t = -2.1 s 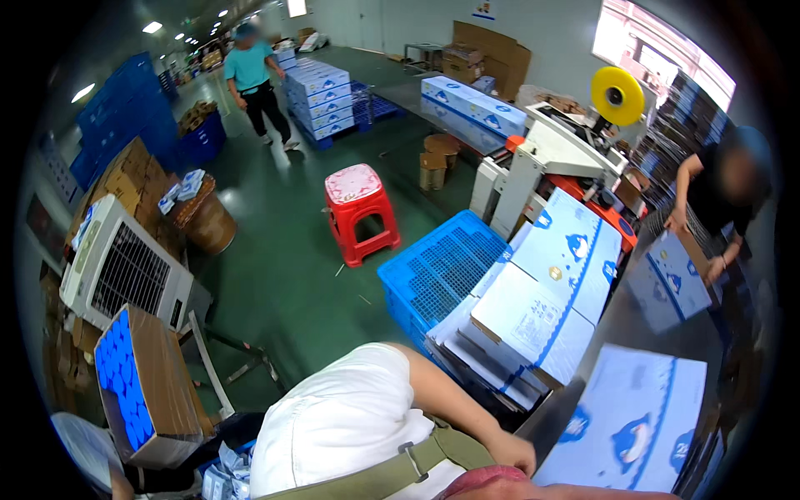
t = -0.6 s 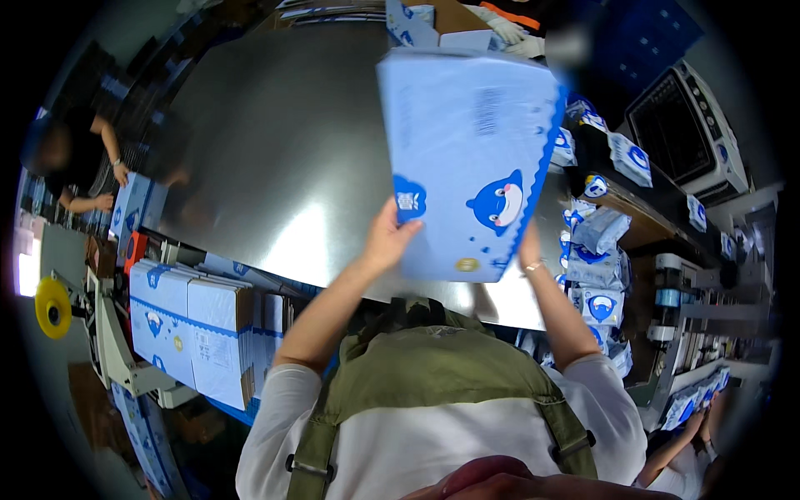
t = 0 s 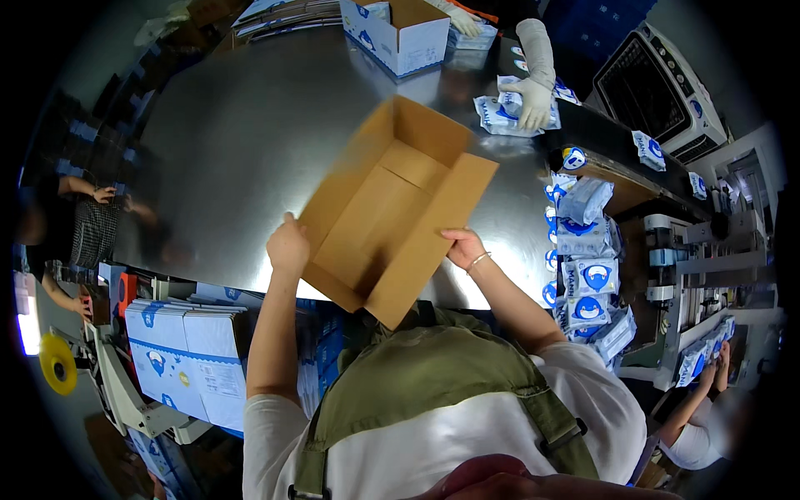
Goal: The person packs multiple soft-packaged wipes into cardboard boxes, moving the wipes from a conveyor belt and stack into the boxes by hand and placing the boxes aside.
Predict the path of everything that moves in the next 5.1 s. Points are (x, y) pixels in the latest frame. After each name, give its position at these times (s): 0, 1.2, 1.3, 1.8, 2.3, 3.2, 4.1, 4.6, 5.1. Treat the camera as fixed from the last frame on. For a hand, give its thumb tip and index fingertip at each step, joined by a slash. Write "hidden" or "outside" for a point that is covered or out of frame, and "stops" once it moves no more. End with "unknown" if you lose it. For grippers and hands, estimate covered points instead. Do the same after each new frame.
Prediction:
blue printed cardboard box: (390, 210) (355, 179) (352, 178) (338, 192) (357, 192) (363, 184) (321, 173) stops
pack of wipes: (502, 117) (502, 117) (502, 117) (539, 113) (493, 215) (299, 235) stops
pair of wipe packs: hidden hidden hidden hidden hidden (509, 117) (505, 126) (461, 257) (441, 249)
left hand: (304, 225)/(294, 219) (280, 210)/(270, 205) (279, 209)/(269, 205) (270, 219)/(261, 218) (278, 219)/(269, 220) (272, 215)/(270, 214) (412, 273)/(407, 253) (387, 305)/(381, 291) (424, 278)/(423, 230)
right hand: (445, 229)/(439, 214) (607, 437)/(556, 390) (638, 390)/(587, 360) (528, 116)/(521, 87) (499, 228)/(495, 200) (356, 236)/(336, 210) (512, 132)/(500, 107) (471, 282)/(463, 237) (430, 245)/(432, 205)

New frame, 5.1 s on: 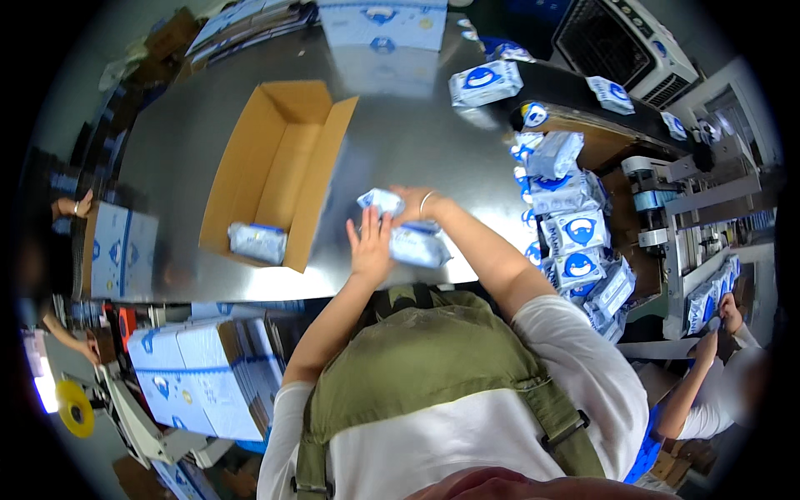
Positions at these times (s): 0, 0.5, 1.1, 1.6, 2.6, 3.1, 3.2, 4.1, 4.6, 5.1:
blue printed cardboard box: (275, 175) (275, 175) (275, 175) (275, 175) (275, 175) (276, 183) (280, 184) (113, 246) stops
blue printed cardboard box: (185, 379) (185, 379) (185, 379) (185, 379) (185, 379) (185, 379) (185, 379) (193, 393) (171, 295) (331, 222)
pair of wipe packs: (405, 227) (401, 230) (401, 237) (408, 224) (281, 135) (260, 201) (260, 201) (260, 201) hidden hidden
pair of wipe packs: (485, 84) (485, 84) (474, 71) (460, 150) (348, 31) (256, 150) (256, 150) (256, 150) hidden hidden
left hand: (396, 260)/(384, 212) (394, 257)/(398, 213) (392, 249)/(397, 219) (386, 243)/(412, 209) (274, 180)/(255, 171) (328, 235)/(299, 217) (297, 262)/(288, 246) (236, 412)/(232, 425) (292, 352)/(267, 344) (252, 311)/(242, 251)
right hand: (395, 226)/(392, 187) (536, 127)/(548, 102) (482, 77)/(466, 58) (464, 177)/(459, 133) (424, 29)/(413, 18) (311, 93)/(317, 86) (340, 105)/(348, 103) (188, 294)/(193, 286) (231, 122)/(212, 143) (401, 235)/(412, 229)

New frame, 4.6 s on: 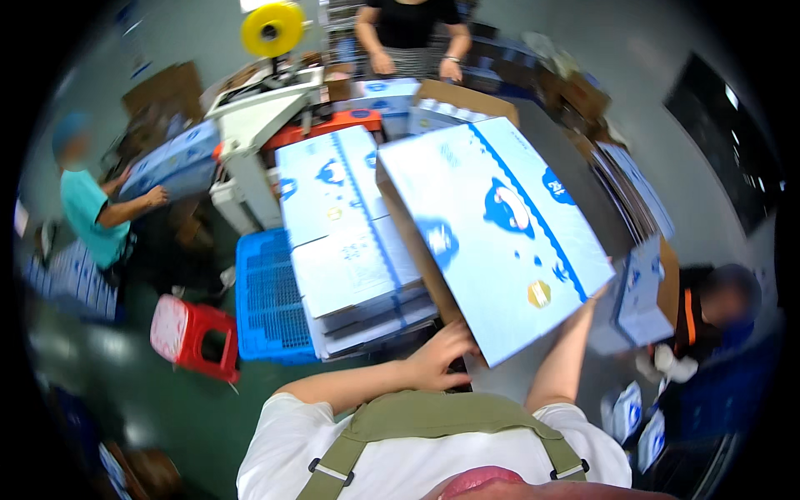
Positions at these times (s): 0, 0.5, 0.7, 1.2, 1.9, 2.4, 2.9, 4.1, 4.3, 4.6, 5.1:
blue printed cardboard box: (494, 235) (556, 371) (575, 374) (550, 376) (578, 382) (542, 338) (525, 313) (550, 341) (565, 352) (549, 331) (572, 327)
pack of wipes: hidden hidden hidden (637, 417) (637, 417) (637, 417) (640, 406) (666, 393) (580, 352) (517, 322) (517, 322)
left hand: (459, 367)/(467, 344) (492, 324)/(526, 299) (524, 331)/(542, 306) (496, 320)/(496, 319) (553, 388)/(574, 377) (524, 280)/(514, 269) (510, 270)/(496, 260) (538, 295)/(525, 286) (549, 299)/(536, 291) (531, 282)/(527, 274) (599, 297)/(599, 285)
right hand: (604, 258)/(586, 242) (531, 411)/(536, 417) (592, 396)/(594, 399) (552, 440)/(581, 420) (575, 404)/(586, 416) (534, 383)/(531, 379) (638, 411)/(644, 405) (641, 409)/(662, 396) (576, 361)/(577, 349) (552, 384)/(565, 370) unknown

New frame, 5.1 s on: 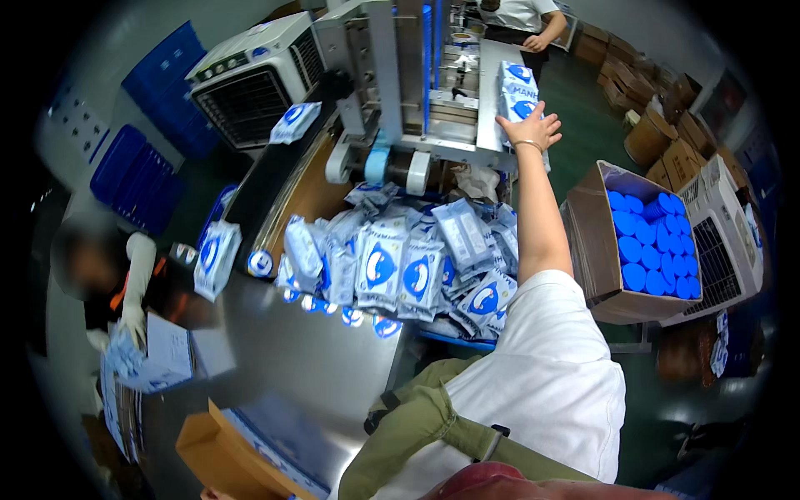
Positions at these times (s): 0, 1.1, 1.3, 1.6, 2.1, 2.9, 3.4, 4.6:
blue printed cardboard box: (244, 460) (257, 477) stops
pack of wipes: (521, 112) (297, 384) (297, 411) (293, 382) (289, 430) (313, 444) (314, 443) (267, 458)
pack of wipes: hidden (499, 111) (511, 122) (512, 129) (288, 381) (308, 414) (308, 414) (262, 405)
pack of wipes: hidden hidden hidden hidden (235, 300) (235, 300) (282, 357) (238, 395)
pack of wipes: hidden hidden hidden hidden (217, 245) (202, 302) (223, 309) (268, 350)
left hand: (212, 479)/(207, 484) (278, 383)/(303, 363) (268, 410)/(285, 387) (269, 412)/(280, 383) (281, 433)/(291, 419) (327, 433)/(314, 451) (327, 433)/(317, 448) (303, 447)/(284, 466)
right hand: (499, 123)/(542, 104) (434, 141)/(430, 113) (532, 142)/(516, 102) (533, 135)/(519, 104) (322, 342)/(294, 362) (222, 277)/(200, 278) (294, 362)/(267, 357) (266, 359)/(256, 347)

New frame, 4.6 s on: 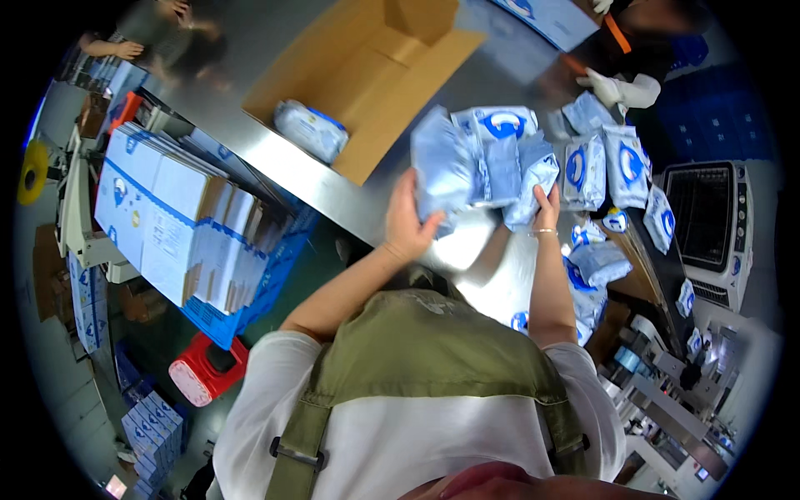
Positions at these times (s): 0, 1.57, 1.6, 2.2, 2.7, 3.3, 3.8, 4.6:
blue printed cardboard box: (365, 81) (365, 81) (365, 81) (390, 133) (283, 82) (130, 61) stops
blue printed cardboard box: (150, 212) (150, 212) (150, 212) (150, 212) (150, 212) (129, 159) (382, 151) (430, 164)
pack of wipes: (442, 165) (320, 95) (318, 98) (347, 131) (347, 131) hidden hidden hidden
pack of wipes: (496, 169) (339, 67) (339, 67) (339, 67) (339, 67) hidden hidden hidden
pack of wipes: (500, 125) (365, 53) (365, 53) (365, 53) (365, 53) hidden hidden hidden
pack of wipes: (534, 181) (384, 31) (383, 34) (468, 127) (468, 127) hidden hidden hidden
left hand: (439, 212)/(411, 169) (338, 117)/(322, 95) (335, 118)/(323, 95) (338, 209)/(354, 180) (184, 169)/(160, 153) (158, 248)/(138, 248) (239, 164)/(236, 87) (339, 212)/(346, 204)
right hand: (531, 181)/(539, 167) (397, 25)/(399, 21) (401, 29)/(402, 24) (542, 138)/(536, 132) (377, 104)/(366, 98) (242, 85)/(242, 89) (440, 210)/(456, 213) (496, 253)/(521, 207)

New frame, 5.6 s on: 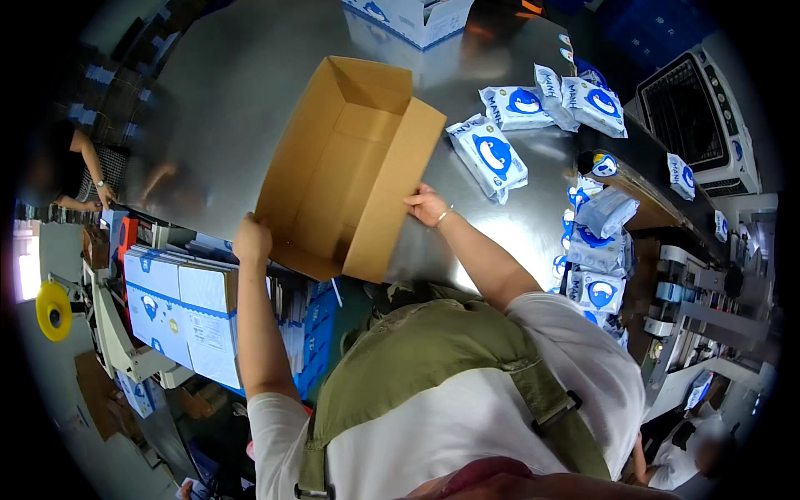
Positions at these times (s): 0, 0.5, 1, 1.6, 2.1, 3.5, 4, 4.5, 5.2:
blue printed cardboard box: (348, 169) (344, 158) (338, 162) (304, 166) stops
pack of wipes: (488, 156) (485, 124) (283, 233) stops
pack of wipes: (516, 106) (516, 106) (516, 106) (513, 98) (440, 173) (417, 211) (413, 210) (429, 204) (253, 211)
pack of wipes: (554, 97) (554, 97) (554, 97) (554, 97) (477, 146) (434, 178) (434, 178) (456, 170) (279, 166)
pack of wipes: (594, 106) (594, 106) (594, 106) (564, 79) (516, 113) (462, 159) (462, 159) (492, 153) (295, 136)
pack of wipes: (681, 176) (681, 176) (681, 176) (681, 176) (681, 176) (545, 157) (498, 128) (516, 132) (331, 98)
left hand: (262, 222)/(254, 221) (261, 214)/(256, 216) (252, 215)/(246, 214) (490, 143)/(482, 100) (423, 201)/(416, 164) (420, 208)/(402, 209) (413, 203)/(406, 213) (432, 205)/(418, 194) (361, 216)/(313, 191)
right hand: (402, 197)/(400, 187) (470, 145)/(490, 95) (353, 224)/(325, 195) (566, 95)/(560, 64) (510, 150)/(508, 113) (513, 169)/(530, 156) (512, 159)/(506, 126) (533, 144)/(520, 131) (329, 69)/(332, 56)

